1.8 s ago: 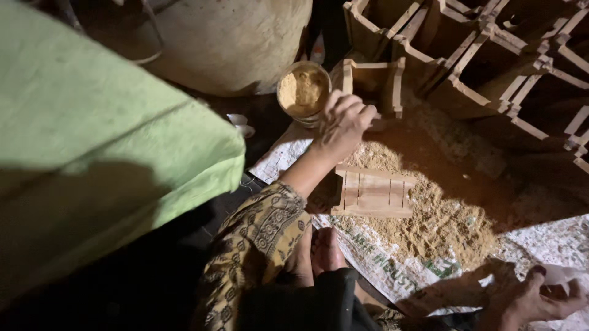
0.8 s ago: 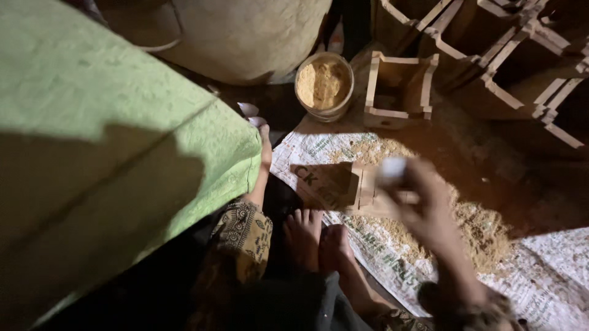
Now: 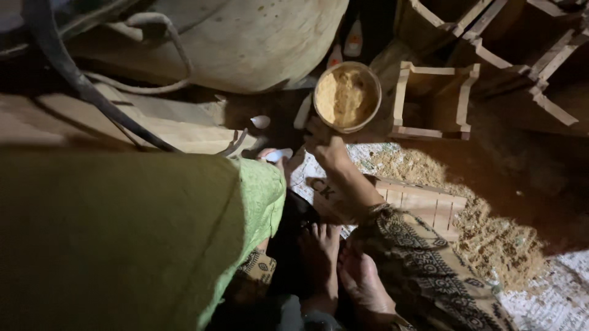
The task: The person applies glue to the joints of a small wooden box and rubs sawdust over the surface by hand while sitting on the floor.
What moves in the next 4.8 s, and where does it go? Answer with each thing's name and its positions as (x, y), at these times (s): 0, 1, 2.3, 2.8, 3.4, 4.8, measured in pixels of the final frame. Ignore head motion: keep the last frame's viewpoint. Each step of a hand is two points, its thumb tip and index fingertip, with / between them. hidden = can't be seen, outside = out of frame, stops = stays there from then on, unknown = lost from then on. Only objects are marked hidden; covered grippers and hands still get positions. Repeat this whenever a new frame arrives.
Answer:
small slatted wooden box: (419, 208) (419, 208) (420, 221) (424, 227) (426, 229) (422, 225)
white glue bottle with nozzle: (278, 155) (404, 279) (424, 277) (411, 275) (411, 272) (426, 277)
left hand: (281, 157)/(268, 147) (354, 241)/(359, 206) (378, 242)/(383, 238) (384, 248)/(390, 242) (386, 249)/(388, 249) (379, 246)/(387, 239)
right hand: (307, 144)/(309, 118) (387, 270)/(392, 261) (418, 273)/(426, 267) (413, 276)/(415, 267) (421, 273)/(418, 265) (425, 272)/(433, 266)

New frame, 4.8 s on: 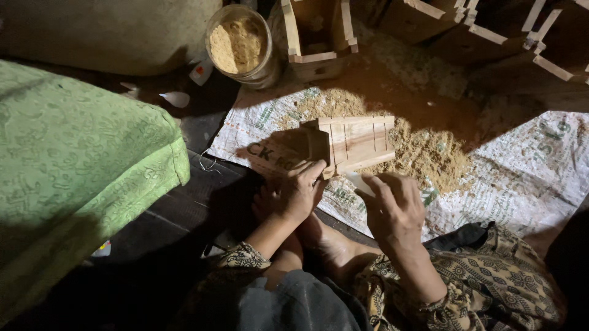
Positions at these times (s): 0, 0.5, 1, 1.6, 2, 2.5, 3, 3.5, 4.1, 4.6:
white glue bottle with nozzle: (360, 183) (354, 182) (367, 180) (376, 175) (386, 173) (395, 170) (403, 169) (417, 168) (396, 174) (398, 173)
right hand: (367, 186)/(371, 177) (358, 185)/(362, 177) (372, 183)/(377, 175) (382, 181)/(388, 174) (387, 177)/(392, 170) (394, 172)/(403, 167) (402, 170)/(410, 164) (413, 170)/(423, 163) (393, 175)/(402, 168) (398, 174)/(408, 169)

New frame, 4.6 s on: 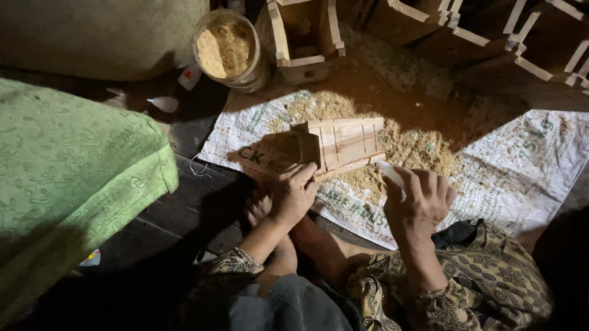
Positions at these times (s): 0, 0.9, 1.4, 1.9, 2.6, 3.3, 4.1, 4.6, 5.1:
small slatted wooden box: (342, 145) (343, 146) (343, 146) (348, 151) (351, 158) (351, 155) (344, 138) (322, 158) (336, 168)
white glue bottle with nozzle: (390, 174) (351, 181) (362, 180) (452, 167) (433, 181) (373, 181) (470, 188) (487, 178) (504, 180)
left hand: (316, 181)/(319, 172) (327, 176)/(319, 181) (324, 180)/(318, 178) (316, 183)/(318, 186) (316, 190)/(325, 192) (319, 188)/(327, 190) (332, 157)/(324, 156) (279, 144)/(290, 138) (302, 145)/(309, 150)
right hand: (390, 175)/(399, 170) (358, 184)/(362, 178) (367, 178)/(370, 171) (448, 174)/(455, 166) (426, 183)/(435, 174) (399, 187)/(383, 177) (449, 182)/(464, 187) (477, 174)/(487, 176) (378, 184)/(396, 155)

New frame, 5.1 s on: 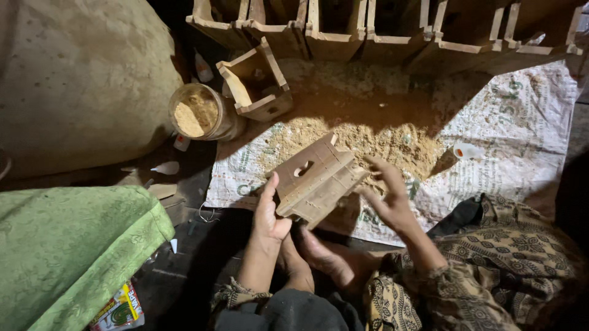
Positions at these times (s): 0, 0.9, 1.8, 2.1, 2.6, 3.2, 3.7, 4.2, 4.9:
small slatted wooden box: (316, 181) (290, 176) (320, 193) (323, 194) (325, 195) (325, 197) (329, 199) stops
left hand: (278, 170)/(289, 172) (278, 178)/(273, 182) (320, 200)/(308, 198) (320, 203)/(311, 202) (322, 201)/(312, 202) (326, 200)/(315, 202) (327, 202)/(313, 204) (333, 207)/(317, 207) (332, 208)/(322, 205)
right hand: (356, 185)/(364, 154) (391, 171)/(401, 160) (359, 181)/(362, 172) (360, 184)/(361, 171) (371, 181)/(366, 169) (359, 184)/(357, 170) (367, 174)/(367, 166) (421, 158)/(426, 161) (362, 187)/(367, 176)

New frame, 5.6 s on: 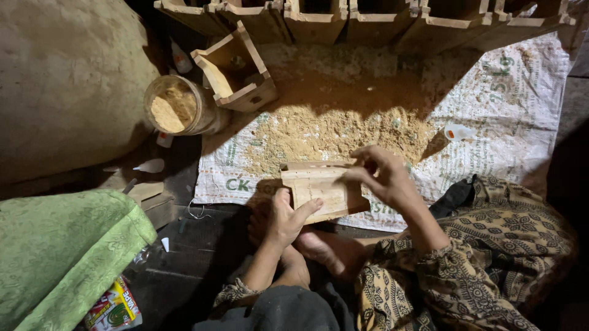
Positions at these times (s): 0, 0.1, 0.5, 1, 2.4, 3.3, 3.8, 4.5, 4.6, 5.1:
small slatted wooden box: (324, 190) (324, 190) (325, 190) (324, 185) (326, 186) (314, 183) (314, 181) stops
left hand: (319, 202)/(307, 202) (325, 201)/(311, 202) (323, 201)/(309, 199) (320, 204)/(307, 196) (325, 204)/(313, 197) (328, 202)/(314, 193) (322, 207)/(314, 190) (319, 205)/(305, 193) (318, 205)/(311, 192) (323, 201)/(309, 189)
right hand: (348, 173)/(354, 161) (344, 178)/(348, 162) (363, 160)/(363, 151) (404, 137)/(403, 141) (391, 135)/(392, 133) (325, 178)/(327, 168) (316, 199)/(313, 169) (312, 206)/(306, 177) (309, 202)/(303, 172) (400, 149)/(403, 142)

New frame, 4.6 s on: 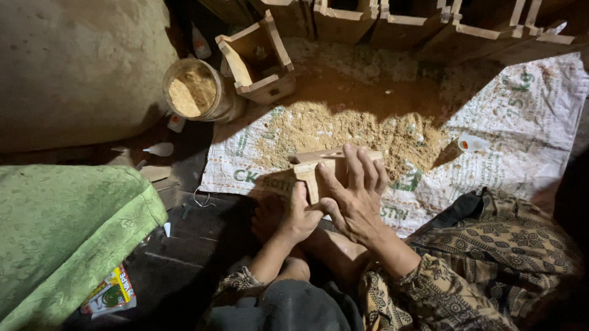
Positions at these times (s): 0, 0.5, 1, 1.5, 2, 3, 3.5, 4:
small slatted wooden box: (331, 178) (329, 176) (340, 178) (340, 185) (339, 187) (344, 182) (338, 179) (338, 178)
left hand: (325, 202)/(319, 188) (332, 197)/(318, 185) (331, 200)/(317, 190) (325, 213)/(322, 202) (320, 214)/(325, 197) (333, 207)/(324, 193) (327, 206)/(317, 196) (330, 195)/(326, 183)
right hand: (321, 197)/(317, 166) (412, 154)/(416, 147) (408, 146)/(412, 151) (345, 171)/(344, 165) (338, 178)/(342, 161) (405, 139)/(405, 144) (313, 200)/(313, 176) (310, 205)/(304, 173)

